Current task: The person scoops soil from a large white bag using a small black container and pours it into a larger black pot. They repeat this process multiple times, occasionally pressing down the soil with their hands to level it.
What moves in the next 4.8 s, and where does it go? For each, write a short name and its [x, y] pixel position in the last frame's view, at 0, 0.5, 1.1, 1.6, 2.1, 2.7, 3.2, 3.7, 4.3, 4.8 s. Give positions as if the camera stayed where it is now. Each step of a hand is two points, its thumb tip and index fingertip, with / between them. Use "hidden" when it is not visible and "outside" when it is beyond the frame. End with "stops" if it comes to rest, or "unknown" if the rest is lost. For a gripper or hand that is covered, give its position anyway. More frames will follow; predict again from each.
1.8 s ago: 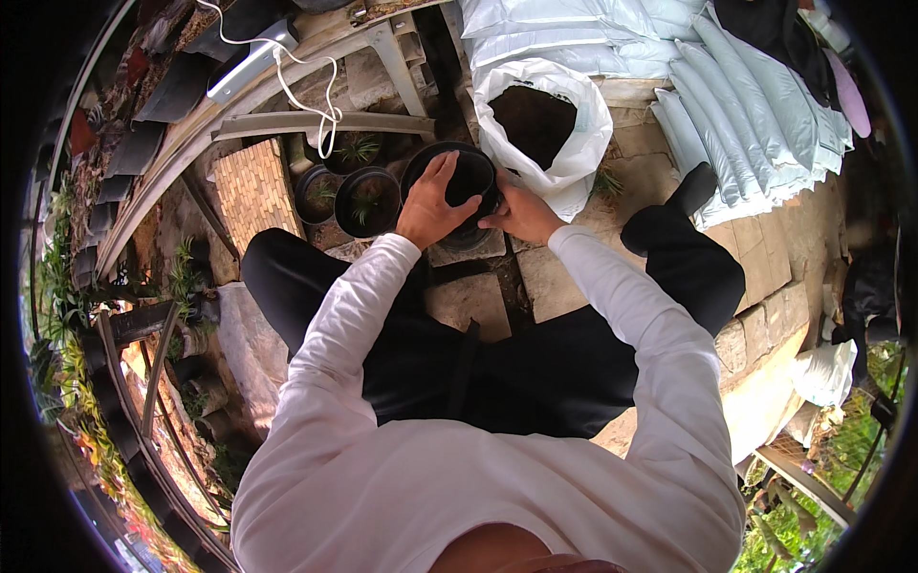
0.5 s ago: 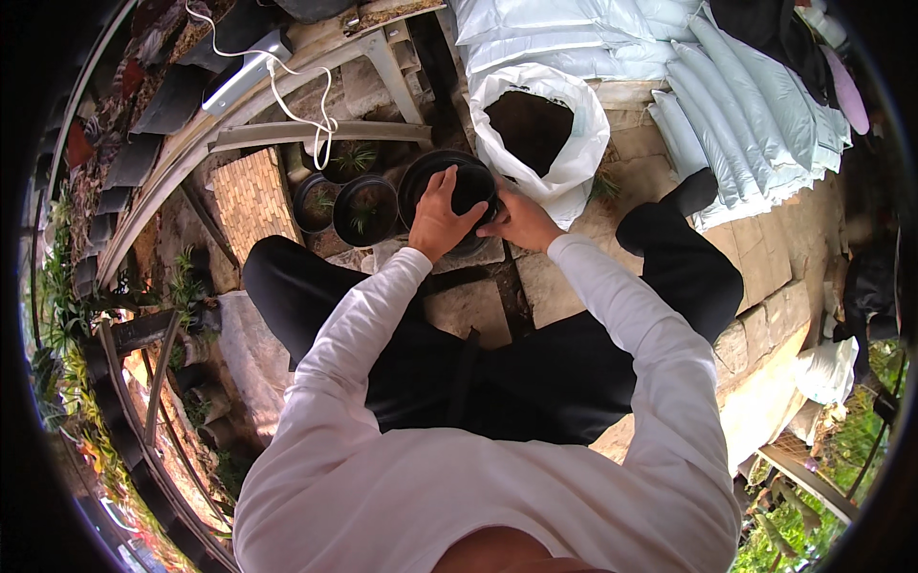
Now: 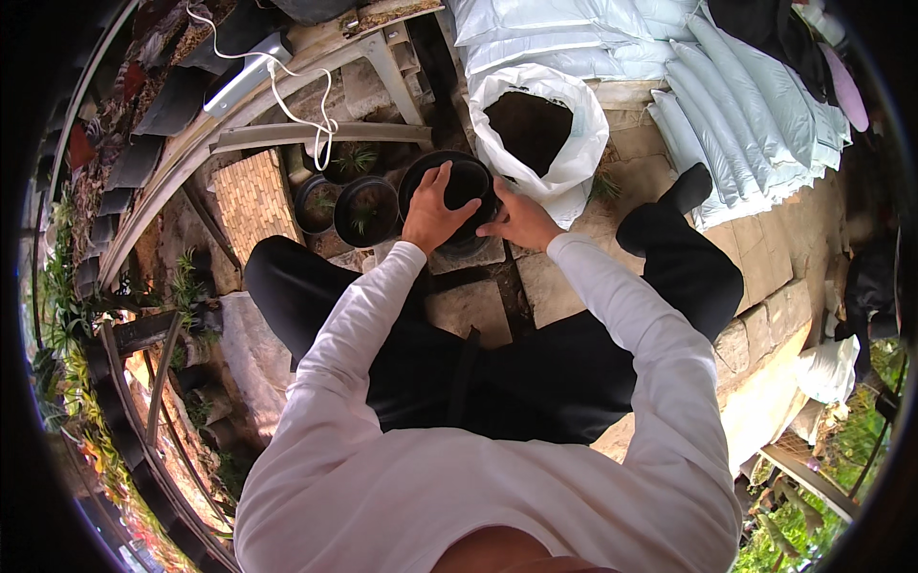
small black plastic pot: [462, 186] [464, 191] [461, 175] [470, 180] [443, 167] [426, 183] [436, 202] [450, 205] [434, 176] [455, 173]
left hand: [479, 200]/[447, 157] [471, 223]/[461, 154] [477, 200]/[446, 154] [483, 204]/[453, 157] [452, 187]/[427, 149] [433, 210]/[413, 167] [443, 223]/[426, 175] [456, 227]/[439, 175] [446, 193]/[420, 154] [466, 191]/[439, 150]

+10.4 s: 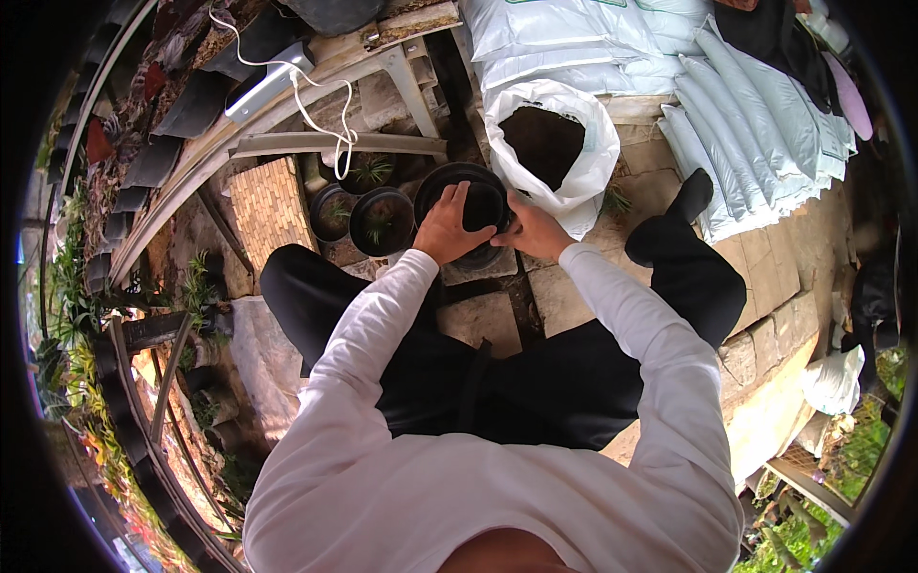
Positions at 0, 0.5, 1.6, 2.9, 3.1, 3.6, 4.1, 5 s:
left hand: [490, 232]/[466, 182] [486, 227]/[464, 177] [488, 229]/[466, 177] [492, 228]/[465, 178] [484, 224]/[457, 174] [473, 222]/[447, 175] [482, 223]/[456, 173] [479, 229]/[455, 180]

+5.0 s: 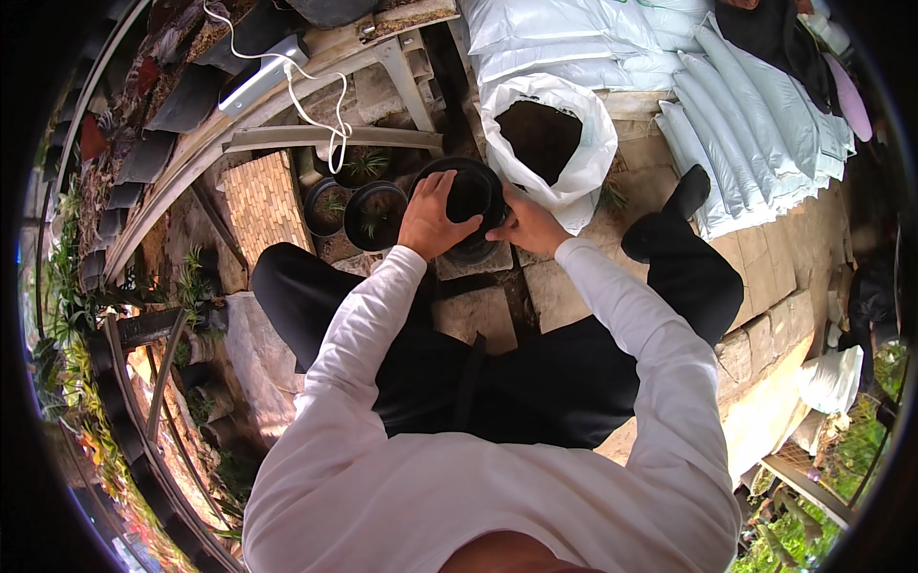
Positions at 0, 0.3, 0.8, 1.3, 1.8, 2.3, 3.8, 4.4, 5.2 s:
left hand: [476, 222]/[451, 173] [481, 225]/[459, 175] [473, 217]/[443, 170] [470, 218]/[437, 172] [481, 207]/[448, 165] [493, 213]/[461, 171] [473, 210]/[437, 166] [483, 214]/[450, 168] [479, 220]/[444, 174]

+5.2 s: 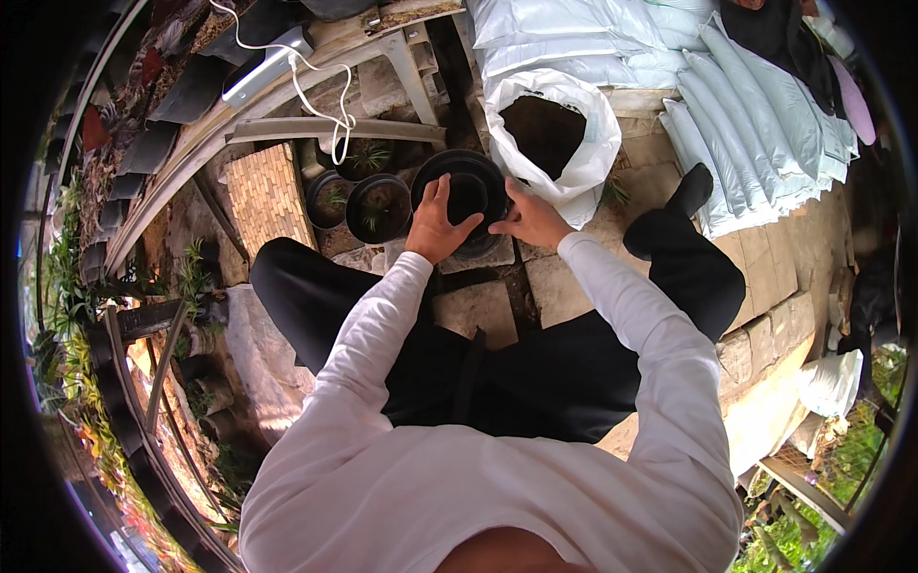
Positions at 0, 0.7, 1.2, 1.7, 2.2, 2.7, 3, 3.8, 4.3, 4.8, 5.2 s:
small black plastic pot: [463, 198] [487, 134] [528, 130] [563, 116] [546, 154] [527, 146] [550, 123] [547, 125] [553, 128] [538, 159] [560, 131]
left hand: [479, 216]/[445, 170] [496, 170]/[483, 92] [526, 165]/[527, 82] [528, 147]/[505, 90] stops
right hand: [488, 234]/[505, 183] [528, 124]/[531, 124] [548, 104]/[545, 117] [576, 140]/[579, 103] [559, 173]/[561, 146] [529, 167]/[537, 137] [556, 147]/[564, 117] [547, 149]/[566, 129] [556, 152]/[571, 128] [537, 170]/[556, 159] [563, 139]/[585, 141]

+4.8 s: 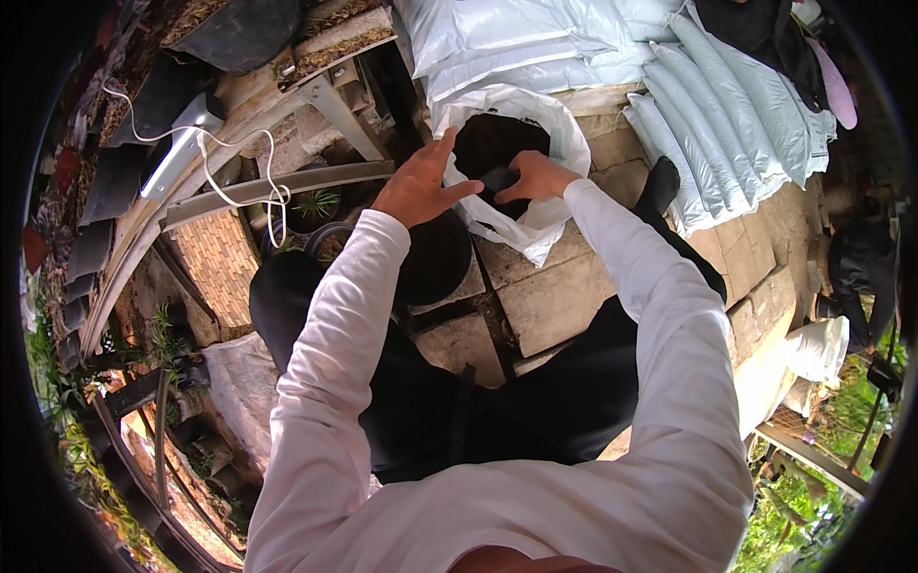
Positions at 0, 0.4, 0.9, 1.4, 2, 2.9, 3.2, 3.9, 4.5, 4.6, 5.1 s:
small black plastic pot: [501, 183] [523, 151] [510, 149] [455, 189] [456, 202] [437, 229] [434, 234] [510, 152] [492, 179] [490, 167] [524, 141]
left hand: [479, 188]/[451, 128] [481, 187]/[453, 128] [470, 184]/[443, 129] [397, 220]/[380, 187] [382, 240]/[372, 206] [383, 241]/[373, 209] [387, 235]/[373, 201] [452, 203]/[439, 160] [457, 207]/[444, 164] stops
right hand: [500, 197]/[520, 179] [526, 162]/[550, 158] [528, 158]/[542, 151] [479, 202]/[486, 163] [478, 225]/[483, 170] [468, 256]/[451, 200] [475, 256]/[446, 199] [509, 177]/[530, 146] [494, 185]/[515, 187] [502, 165]/[521, 172] [536, 149]/[544, 128]

